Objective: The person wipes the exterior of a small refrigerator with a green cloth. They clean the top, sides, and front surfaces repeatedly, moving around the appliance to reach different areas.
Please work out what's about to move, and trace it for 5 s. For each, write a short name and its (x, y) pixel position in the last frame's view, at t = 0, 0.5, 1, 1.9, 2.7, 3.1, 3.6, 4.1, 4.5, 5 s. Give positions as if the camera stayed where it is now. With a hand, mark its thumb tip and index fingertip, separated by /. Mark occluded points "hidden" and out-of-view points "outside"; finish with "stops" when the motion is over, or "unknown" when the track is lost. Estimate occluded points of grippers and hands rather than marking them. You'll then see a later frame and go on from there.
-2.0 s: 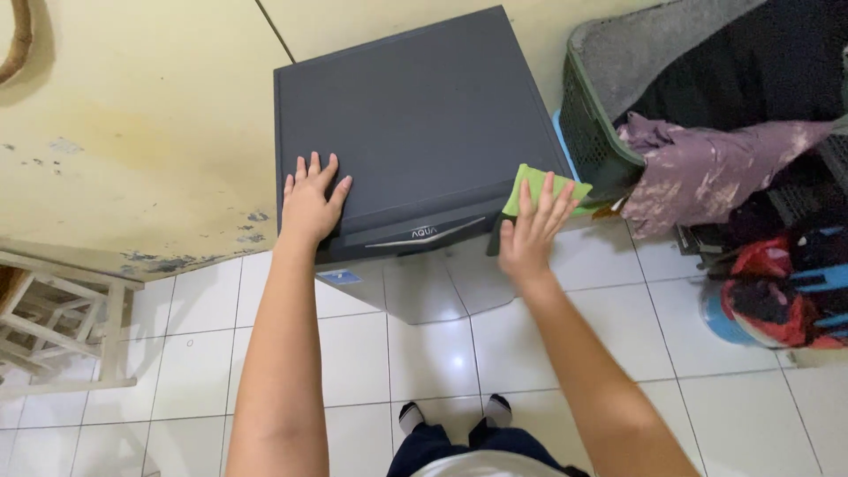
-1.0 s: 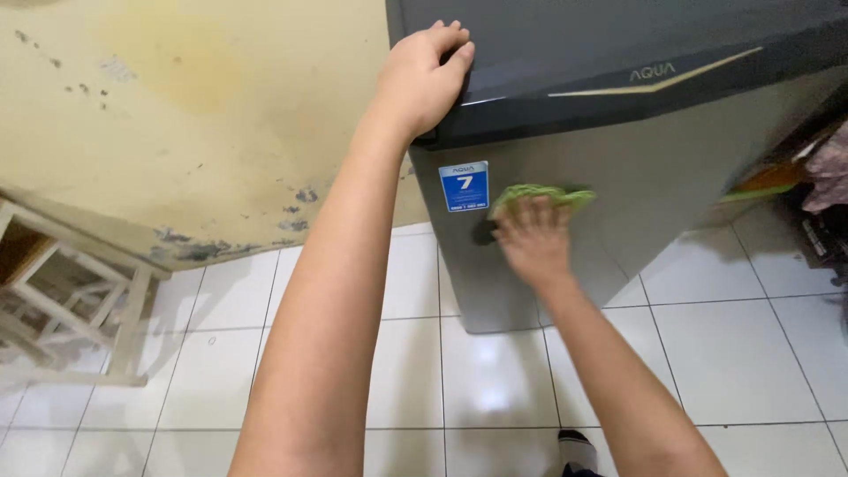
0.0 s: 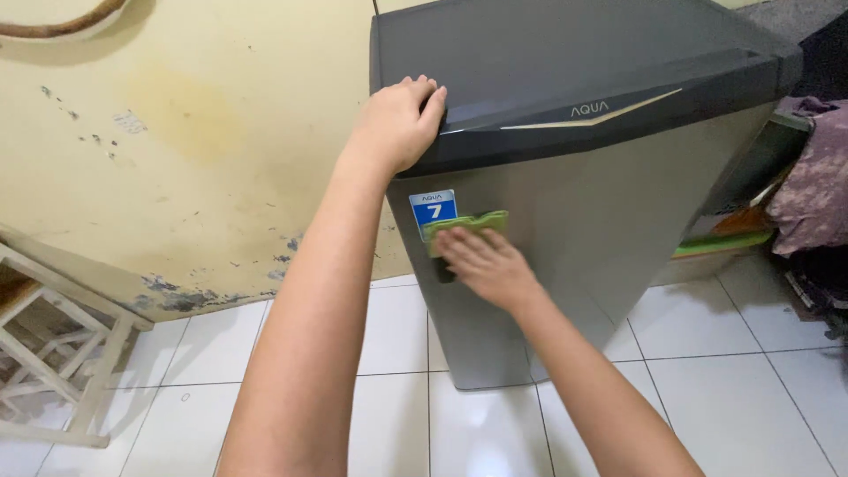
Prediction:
green cleaning cloth: (464, 240) (465, 238) (479, 235) (645, 206) (615, 188) (679, 192) (671, 212) (618, 245) (590, 200) (622, 184)
left hand: (443, 92)/(440, 96) (461, 81)/(435, 101) (461, 62)/(448, 54) (628, 85)/(554, 57) (623, 97)/(557, 67) (618, 94)/(553, 67) (626, 91)/(561, 65) (714, 94)/(636, 60) (717, 71)/(651, 54) (706, 80)/(653, 57)
right hand: (452, 262)/(438, 241) (450, 261)/(434, 242) (453, 265)/(441, 240) (604, 225)/(642, 193) (562, 224)/(590, 181) (635, 212)/(684, 174) (641, 227)/(685, 195) (583, 264)/(616, 229) (537, 234)/(560, 195) (559, 217)/(613, 175)

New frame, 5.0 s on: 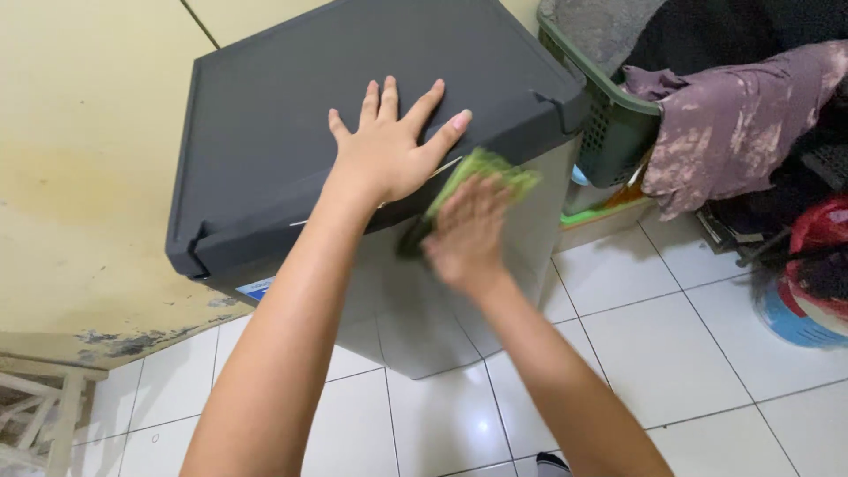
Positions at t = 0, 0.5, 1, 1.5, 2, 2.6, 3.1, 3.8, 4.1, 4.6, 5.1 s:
green cleaning cloth: (470, 195) (517, 157) (505, 176) (532, 171) (553, 177) (588, 64) outside outside outside (570, 1) (465, 26)
left hand: (465, 119)/(440, 83) (459, 117)/(439, 86) (460, 112)/(442, 87) (467, 114)/(447, 86) (466, 118)/(444, 90) (473, 93)/(450, 60) (466, 21)/(442, 4) outside outside outside outside
right hand: (423, 236)/(456, 190) (454, 205)/(505, 152) (449, 226)/(490, 176) (471, 209)/(527, 161) (523, 197)/(573, 168) (545, 122)/(571, 41) outside outside outside (574, 2)/outside (465, 7)/(448, 9)

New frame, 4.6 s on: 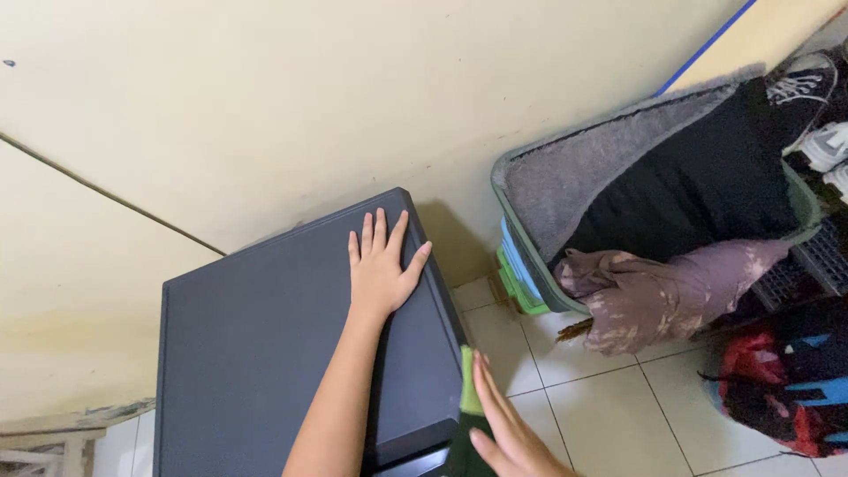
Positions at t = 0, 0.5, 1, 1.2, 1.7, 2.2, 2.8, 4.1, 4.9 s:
green cleaning cloth: (472, 408) (422, 242) (419, 249) (428, 248) (428, 243) (468, 305) (453, 301) (450, 292) (469, 302)
left hand: (428, 249)/(404, 213) (419, 218)/(403, 198) (419, 225)/(402, 194) (421, 218)/(403, 192) (417, 214)/(405, 188) (412, 215)/(399, 190) stops
right hand: (470, 429)/(474, 363) (421, 232)/(408, 219) (422, 248)/(414, 220) (432, 242)/(423, 226) (427, 240)/(422, 210) (470, 288)/(462, 274) (458, 283)/(450, 274) (457, 278)/(446, 266) (472, 287)/(465, 274)

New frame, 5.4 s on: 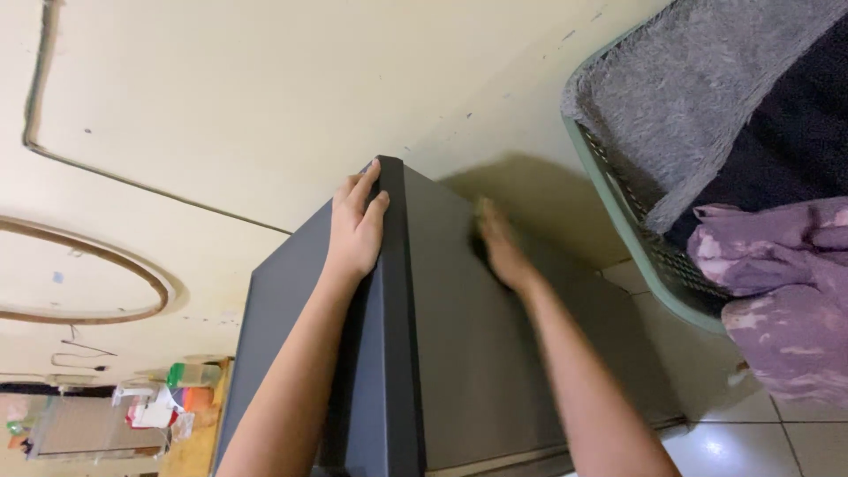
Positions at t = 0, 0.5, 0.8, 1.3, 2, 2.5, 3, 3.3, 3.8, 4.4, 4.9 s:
green cleaning cloth: (484, 236) (444, 296) (524, 288) (484, 263) (501, 283) (459, 281) (458, 330) (534, 313) (449, 318) (435, 376) (467, 390)
left hand: (383, 199)/(378, 164) (380, 193)/(374, 160) (381, 194)/(375, 160) (383, 197)/(376, 164) (379, 192)/(372, 159) (383, 193)/(376, 159) (382, 189)/(374, 157) (380, 189)/(372, 155) (382, 191)/(377, 161) (382, 192)/(375, 162) (363, 192)/(376, 186)
right hand: (486, 218)/(486, 200) (429, 296)/(425, 241) (522, 271)/(524, 251) (485, 253)/(488, 227) (500, 271)/(501, 245) (469, 262)/(464, 232) (443, 337)/(438, 280) (533, 290)/(533, 270) (438, 322)/(438, 268) (420, 380)/(420, 314) (464, 389)/(472, 340)

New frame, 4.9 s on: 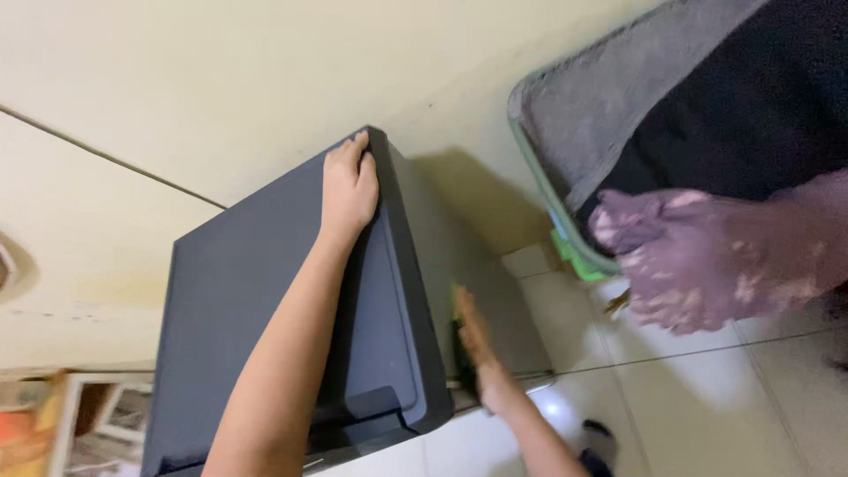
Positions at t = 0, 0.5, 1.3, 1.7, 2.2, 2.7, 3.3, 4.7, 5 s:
green cleaning cloth: (462, 338) (372, 190) (355, 316) (330, 296) (341, 192) (332, 365) (334, 265) (325, 198) (291, 336)
left hand: (365, 153)/(373, 150) (335, 208)/(352, 189) (296, 243)/(310, 224) (343, 311)/(347, 263) (375, 181)/(360, 147) (370, 407)/(372, 347) (367, 285)/(361, 229) (349, 199)/(350, 159) (311, 380)/(329, 331)
right hand: (465, 334)/(459, 296) (363, 196)/(378, 148) (339, 343)/(333, 288) (365, 263)/(342, 219) (309, 386)/(299, 339) (322, 381)/(324, 353) (330, 363)/(338, 330) (334, 380)/(336, 325) (350, 346)/(355, 319)

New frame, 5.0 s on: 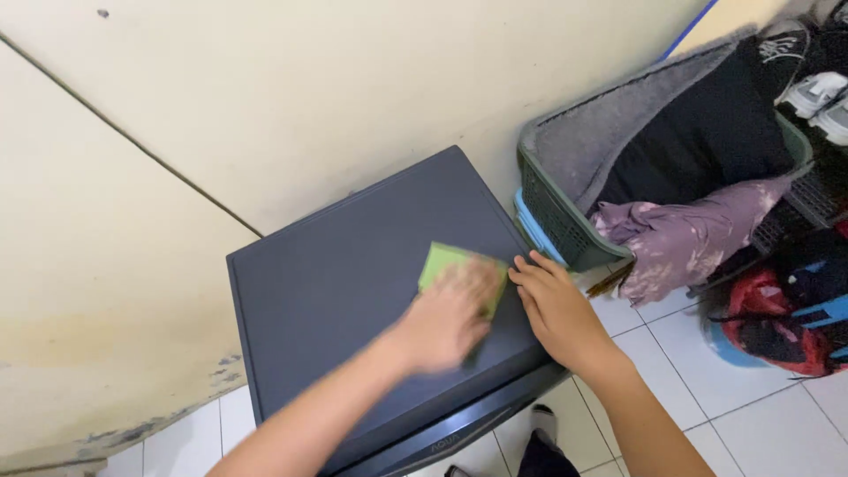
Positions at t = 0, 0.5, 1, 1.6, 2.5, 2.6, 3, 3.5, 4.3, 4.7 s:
green cleaning cloth: (458, 294) (414, 185) (485, 302) (440, 223) (474, 286) (478, 320) (442, 260) (406, 185) (375, 250) (399, 317)
left hand: (491, 326)/(503, 278) (446, 183)/(434, 154) (523, 350)/(527, 288) (476, 242)/(473, 204) (506, 330)/(516, 279) (508, 358)/(524, 311) (445, 248)/(445, 213) (337, 249)/(325, 230) (313, 247)/(313, 228) (439, 349)/(440, 292)
right hand: (521, 289)/(509, 272) (505, 296)/(497, 258) (522, 257)/(502, 248) (516, 232)/(504, 206) (522, 242)/(492, 218) (518, 242)/(493, 220) (480, 244)/(464, 215) (397, 216)/(380, 173) (361, 290)/(351, 250) (461, 227)/(446, 212)

